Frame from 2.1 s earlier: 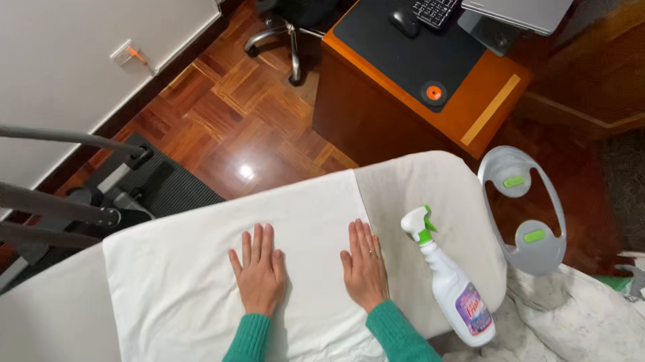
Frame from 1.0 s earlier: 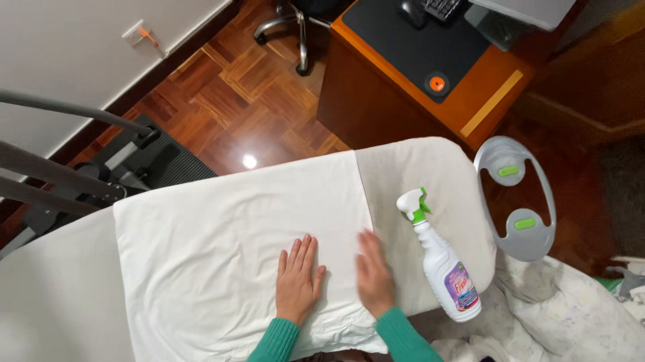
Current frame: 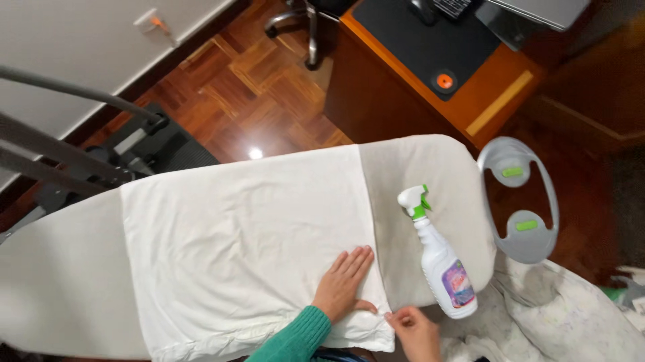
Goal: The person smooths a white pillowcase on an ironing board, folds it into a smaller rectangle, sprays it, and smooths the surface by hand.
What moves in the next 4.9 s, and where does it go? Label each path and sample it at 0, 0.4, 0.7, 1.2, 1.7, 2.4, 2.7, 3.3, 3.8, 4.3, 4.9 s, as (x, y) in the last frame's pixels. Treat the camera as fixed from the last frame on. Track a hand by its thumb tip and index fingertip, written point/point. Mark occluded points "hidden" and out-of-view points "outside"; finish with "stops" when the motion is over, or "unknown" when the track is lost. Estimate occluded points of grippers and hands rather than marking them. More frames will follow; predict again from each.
white pillowcase: (252, 251) (261, 257) (265, 254) stops
left hand: (379, 315)/(372, 253) (211, 290)/(180, 286) (161, 321)/(158, 336) (148, 318)/(133, 328) (292, 238)/(293, 208) (290, 326)/(305, 295) (240, 214)/(252, 196) (259, 205)/(274, 187) (239, 206)/(253, 181) (237, 272)/(252, 243) (208, 360)/(238, 334)
right hand: (386, 316)/(394, 320) (341, 242)/(336, 233) (291, 228)/(280, 215) (292, 308)/(276, 273) (289, 203)/(261, 191) (278, 206)/(263, 191) (260, 217)/(246, 197) (234, 297)/(223, 266) (250, 294)/(250, 295) (195, 208)/(183, 197) (193, 215)/(181, 193)

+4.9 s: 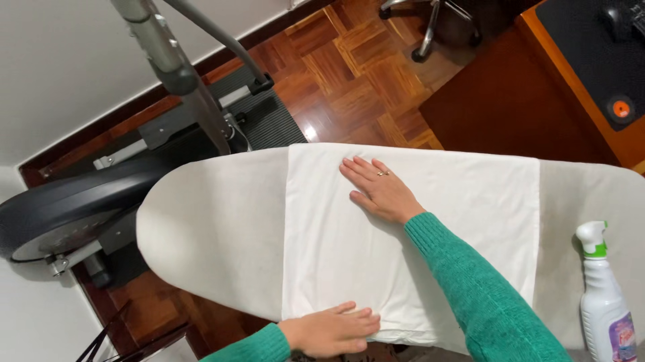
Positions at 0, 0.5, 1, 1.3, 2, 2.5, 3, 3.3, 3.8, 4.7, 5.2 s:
left hand: (365, 345)/(380, 325) (290, 280)/(288, 298) (286, 278)/(279, 286) (273, 273)/(273, 276) (375, 268)/(360, 232) (286, 273)/(282, 287) (276, 274)/(268, 286) (274, 280)/(267, 285) (376, 243)/(369, 215) (267, 216)/(233, 202) (371, 222)/(368, 195)
right hand: (351, 192)/(341, 166) (364, 209)/(380, 180) (331, 272)/(350, 237) (428, 261)/(452, 237) (484, 268)/(504, 248) (522, 299)/(517, 314) (509, 298)/(518, 308) (510, 302)/(522, 311) (408, 253)/(410, 226) (498, 239)/(530, 225) (397, 232)/(404, 205)

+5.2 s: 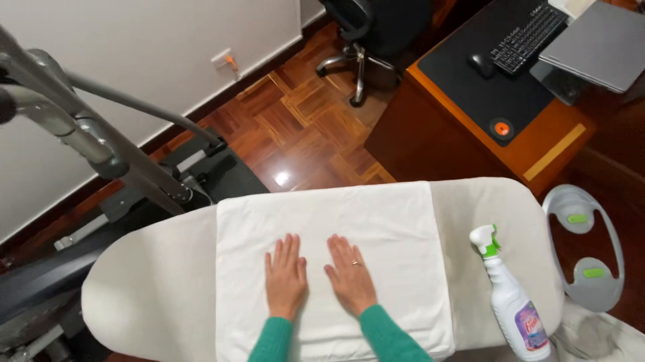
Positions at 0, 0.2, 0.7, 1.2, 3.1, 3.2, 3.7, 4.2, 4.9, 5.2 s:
white pillowcase: (328, 271) (328, 271) (328, 271) (328, 271) (335, 281) (334, 285) (338, 301) (333, 269) (340, 220) (341, 246)
left hand: (302, 260)/(296, 237) (289, 259)/(275, 235) (273, 233)/(267, 215) (295, 230)/(277, 207) outside outside (229, 351)/outside (225, 273)/(225, 281) (226, 244)/(218, 270) (239, 265)/(235, 292)
right hand: (326, 266)/(329, 240) (377, 255)/(385, 230) (364, 239)/(369, 218) (323, 230)/(324, 204) (438, 315)/(442, 308) (437, 322)/(440, 317) (452, 323)/(450, 330) (460, 252)/(458, 252) (456, 219)/(455, 224) (438, 246)/(439, 261)

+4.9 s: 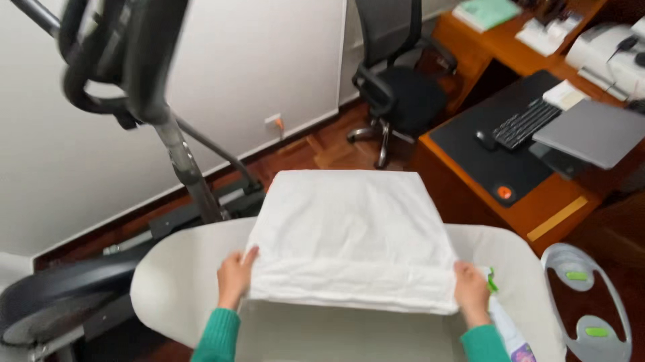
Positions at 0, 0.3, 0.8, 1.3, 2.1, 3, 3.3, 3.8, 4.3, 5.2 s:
white pillowcase: (351, 241) (350, 269) stops
white spray bottle with green trigger: (508, 332) (508, 332) (508, 332) (513, 351) outside outside outside outside (506, 348) outside
left hand: (255, 248)/(245, 270) (260, 275)/(252, 299) (262, 289)/(249, 292) (370, 356)/(364, 312) outside/(345, 334) outside/(345, 335) outside/(375, 328) outside/(405, 339) outside/(405, 342) outside/(436, 337)
right hand: (457, 263)/(456, 270) (441, 292)/(442, 309) (439, 302)/(450, 309) (464, 290)/(489, 283) outside outside outside outside (475, 311)/(496, 307) (418, 300)/(414, 304)

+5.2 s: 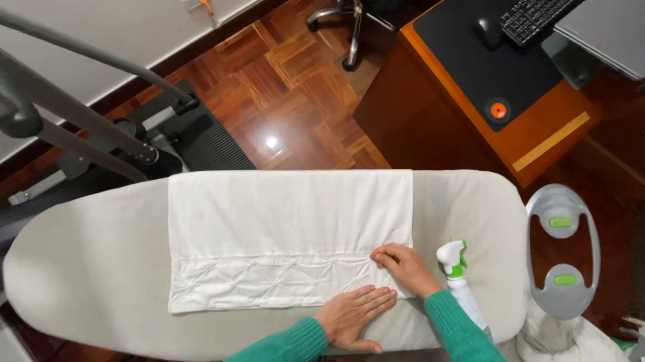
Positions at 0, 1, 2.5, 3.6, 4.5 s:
left hand: (382, 350)/(394, 296) (314, 295)/(314, 264) (223, 288)/(221, 263) (204, 312)/(199, 260) (224, 287)/(172, 255)
right hand: (377, 254)/(373, 256) (314, 288)/(309, 265) (277, 288)/(275, 270) (227, 299)/(231, 258) (373, 280)/(400, 256)

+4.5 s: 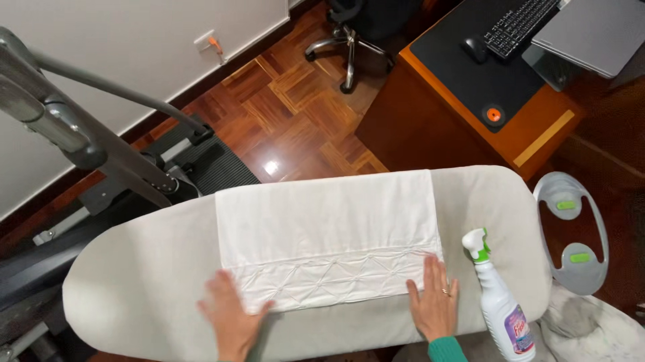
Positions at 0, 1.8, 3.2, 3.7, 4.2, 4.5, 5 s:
white pillowcase: (331, 239) hidden hidden outside (352, 348) (340, 264) (337, 261)

